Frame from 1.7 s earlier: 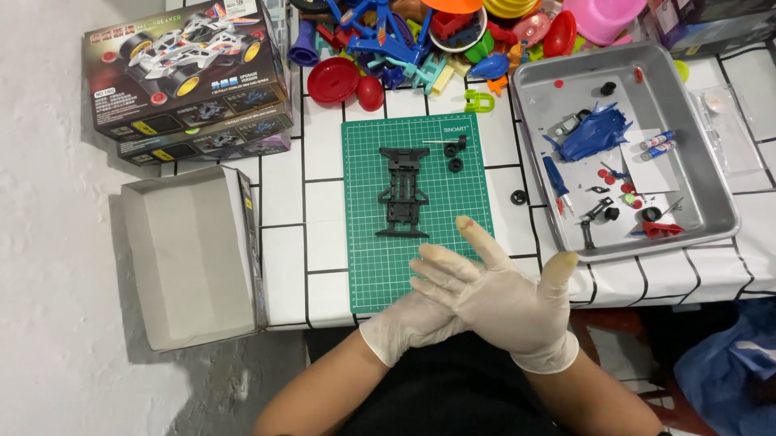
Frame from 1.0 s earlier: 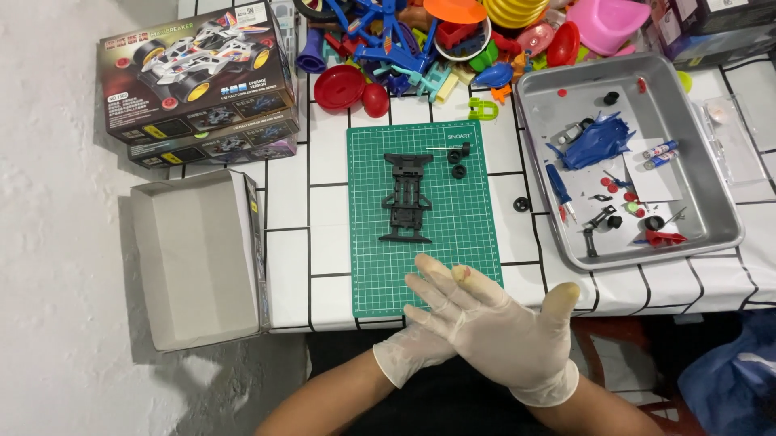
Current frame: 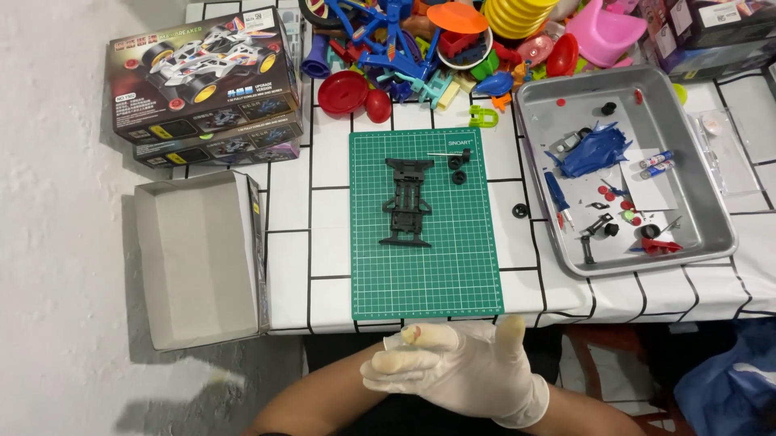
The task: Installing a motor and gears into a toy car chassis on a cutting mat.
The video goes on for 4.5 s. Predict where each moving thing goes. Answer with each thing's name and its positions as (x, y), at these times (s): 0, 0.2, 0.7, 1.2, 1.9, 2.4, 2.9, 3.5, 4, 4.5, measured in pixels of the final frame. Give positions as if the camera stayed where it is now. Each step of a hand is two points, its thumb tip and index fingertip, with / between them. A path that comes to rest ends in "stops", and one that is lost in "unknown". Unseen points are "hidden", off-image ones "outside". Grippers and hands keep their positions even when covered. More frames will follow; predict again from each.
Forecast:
left hand: (453, 348)/(459, 343) (453, 342)/(460, 338) (528, 361)/(534, 352) (485, 306)/(491, 297) (493, 334)/(503, 354) (530, 344)/(527, 334) (489, 264)/(489, 257) (496, 293)/(495, 254) (308, 209)/(380, 121) (347, 219)/(390, 124)
right hand: (517, 318)/(406, 332) (511, 320)/(404, 335) (507, 328)/(397, 344) (621, 219)/(537, 156) (582, 170)/(503, 124) (574, 200)/(495, 144) (581, 236)/(517, 163) (567, 219)/(514, 161) (442, 286)/(447, 249) (409, 295)/(418, 287)

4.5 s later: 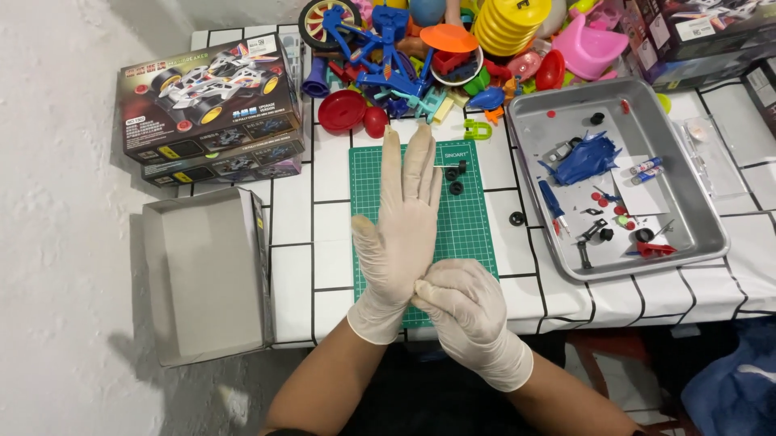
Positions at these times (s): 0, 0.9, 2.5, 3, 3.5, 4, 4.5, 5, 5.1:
left hand: (354, 218)/(391, 132) (360, 220)/(442, 155) (459, 344)/(513, 363) unknown
right hand: (413, 294)/(421, 285) (418, 326)/(416, 295) (642, 222)/(630, 217) (646, 222)/(636, 216) (652, 221)/(642, 215) (664, 227)/(655, 220) (641, 230)/(631, 223) (623, 218)/(627, 223) (633, 216)/(629, 219)

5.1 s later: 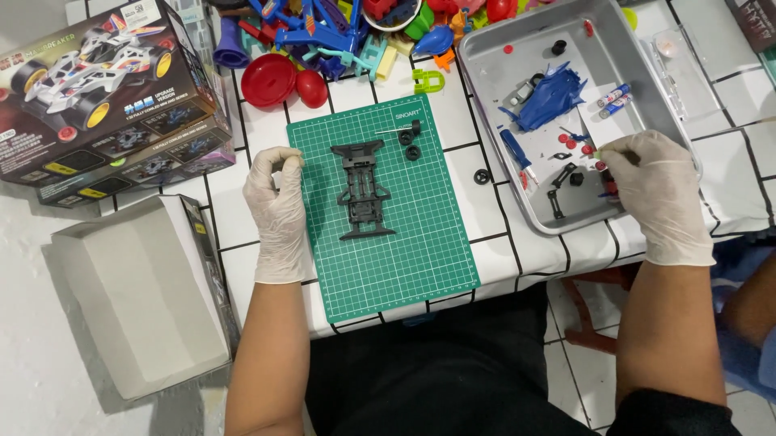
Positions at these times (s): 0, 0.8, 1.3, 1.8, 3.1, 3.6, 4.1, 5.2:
small light green gear: (600, 165) (466, 214) hidden hidden hidden hidden hidden hidden
thin metal axle rod: hidden hidden hidden hidden (467, 175) (422, 174) (392, 173) (401, 197)
left hand: (294, 157)/(300, 156) (469, 219)/(469, 208) (336, 154)/(339, 152) (340, 158)/(341, 159) (339, 156)/(339, 151) (323, 152)/(324, 144) (323, 157)/(327, 148) (398, 158)/(401, 154)
right hand: (606, 155)/(602, 159) (480, 212)/(477, 201) (592, 126)/(587, 149) (573, 125)/(579, 141) (482, 177)/(473, 168) (415, 176)/(408, 163) (405, 180)/(397, 163) (438, 144)/(432, 127)

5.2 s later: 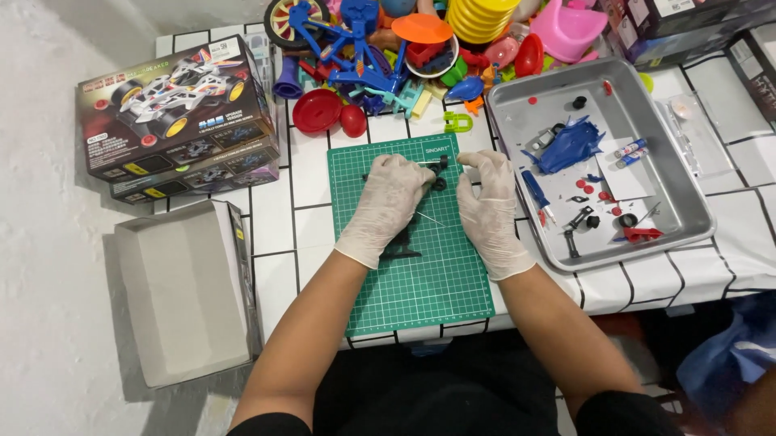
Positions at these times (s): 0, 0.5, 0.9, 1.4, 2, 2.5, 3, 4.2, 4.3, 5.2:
blue toy car body shell: (567, 147) (567, 147) (567, 147) (566, 149) (574, 148) (521, 196) (439, 263) (411, 221) (410, 217) (478, 129)
left hand: (426, 189)/(429, 185) (356, 196)/(339, 118) (349, 222)/(296, 136) (311, 200)/(291, 136) (320, 194)/(310, 134) (367, 193)/(375, 164) (438, 278)/(434, 252) (421, 217)/(414, 216) (422, 214)/(414, 211) (371, 180)/(366, 159)
right hand: (464, 178)/(461, 163) (455, 175)/(459, 147) (447, 195)/(498, 131) (573, 170)/(569, 108) (583, 169)/(583, 106) (531, 217)/(501, 166) (468, 263)/(431, 246) (407, 271)/(408, 207) (407, 268)/(410, 204) (453, 167)/(492, 106)

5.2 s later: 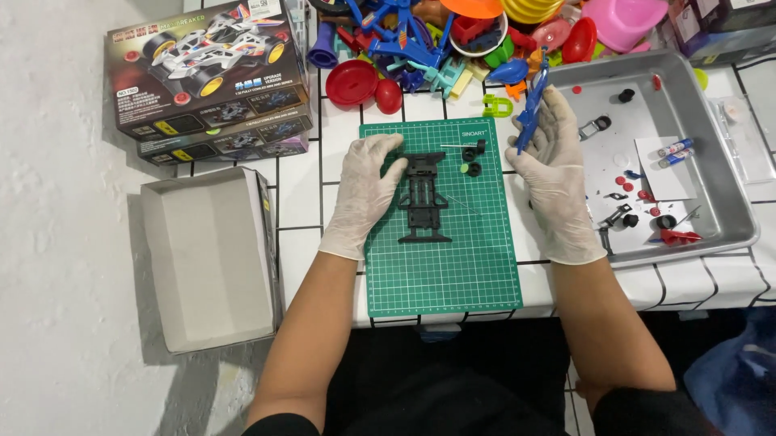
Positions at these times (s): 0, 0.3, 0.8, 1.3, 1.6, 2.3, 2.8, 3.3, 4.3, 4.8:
blue toy car body shell: (531, 111) (509, 162) (498, 173) (500, 165) stops
short metal gear pin: hidden hidden hidden hidden hidden (649, 193) (578, 157) (432, 159) (429, 170) (441, 169)
left hand: (405, 158)/(402, 136) (422, 180)/(412, 143) (418, 178)/(411, 145) (389, 144)/(395, 133) (386, 143)/(395, 134) (382, 144)/(394, 140) (413, 156)/(411, 143) (436, 167)/(431, 156) (430, 163)/(432, 157) (399, 168)/(388, 184)
right hand: (500, 150)/(549, 88) (506, 201)/(499, 138) (500, 212)/(492, 157) (702, 183)/(690, 186) (698, 216)/(675, 215) (648, 196)/(657, 202) (598, 167)/(596, 168) (428, 162)/(436, 163) (428, 172)/(430, 165) (442, 169)/(444, 165)

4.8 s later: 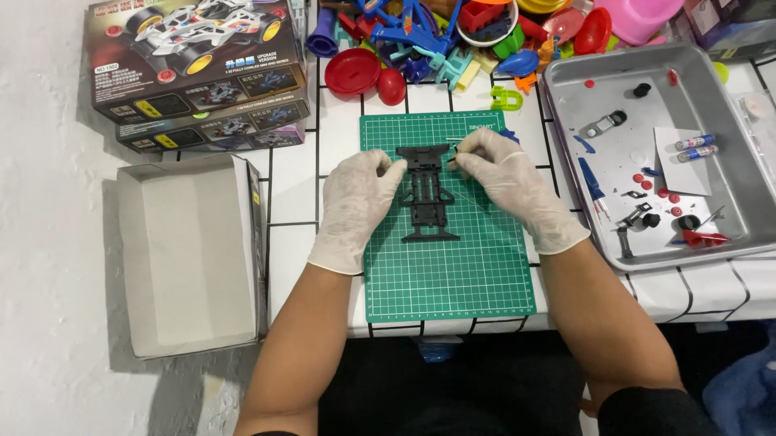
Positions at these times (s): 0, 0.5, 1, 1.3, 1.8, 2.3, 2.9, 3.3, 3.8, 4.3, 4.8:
black toy car chassis: (427, 194) (426, 165) (426, 149) (422, 148) (423, 144) (424, 145) (427, 149) (427, 147) (427, 145) (427, 144) (422, 140)
short metal gear pin: (452, 159) (449, 149) (449, 146) (434, 170) (427, 169) (429, 166) (424, 175) (427, 172) hidden hidden hidden
left hand: (407, 157)/(394, 175) (419, 162)/(412, 155) (423, 145)/(419, 127) (419, 141)/(416, 124) (421, 140)/(418, 125) (422, 139)/(420, 127) (422, 141)/(420, 131) (423, 141)/(420, 129) (420, 140)/(418, 131) (419, 140)/(418, 130) (411, 134)/(409, 128)
right hand: (454, 159)/(456, 155) (453, 150)/(449, 145) (451, 147)/(453, 142) (438, 170)/(438, 166) (434, 169)/(435, 167) (436, 164)/(436, 165) (434, 174)/(432, 170) (436, 174)/(437, 164) (433, 174)/(436, 148) (430, 176)/(434, 148) (461, 147)/(453, 130)

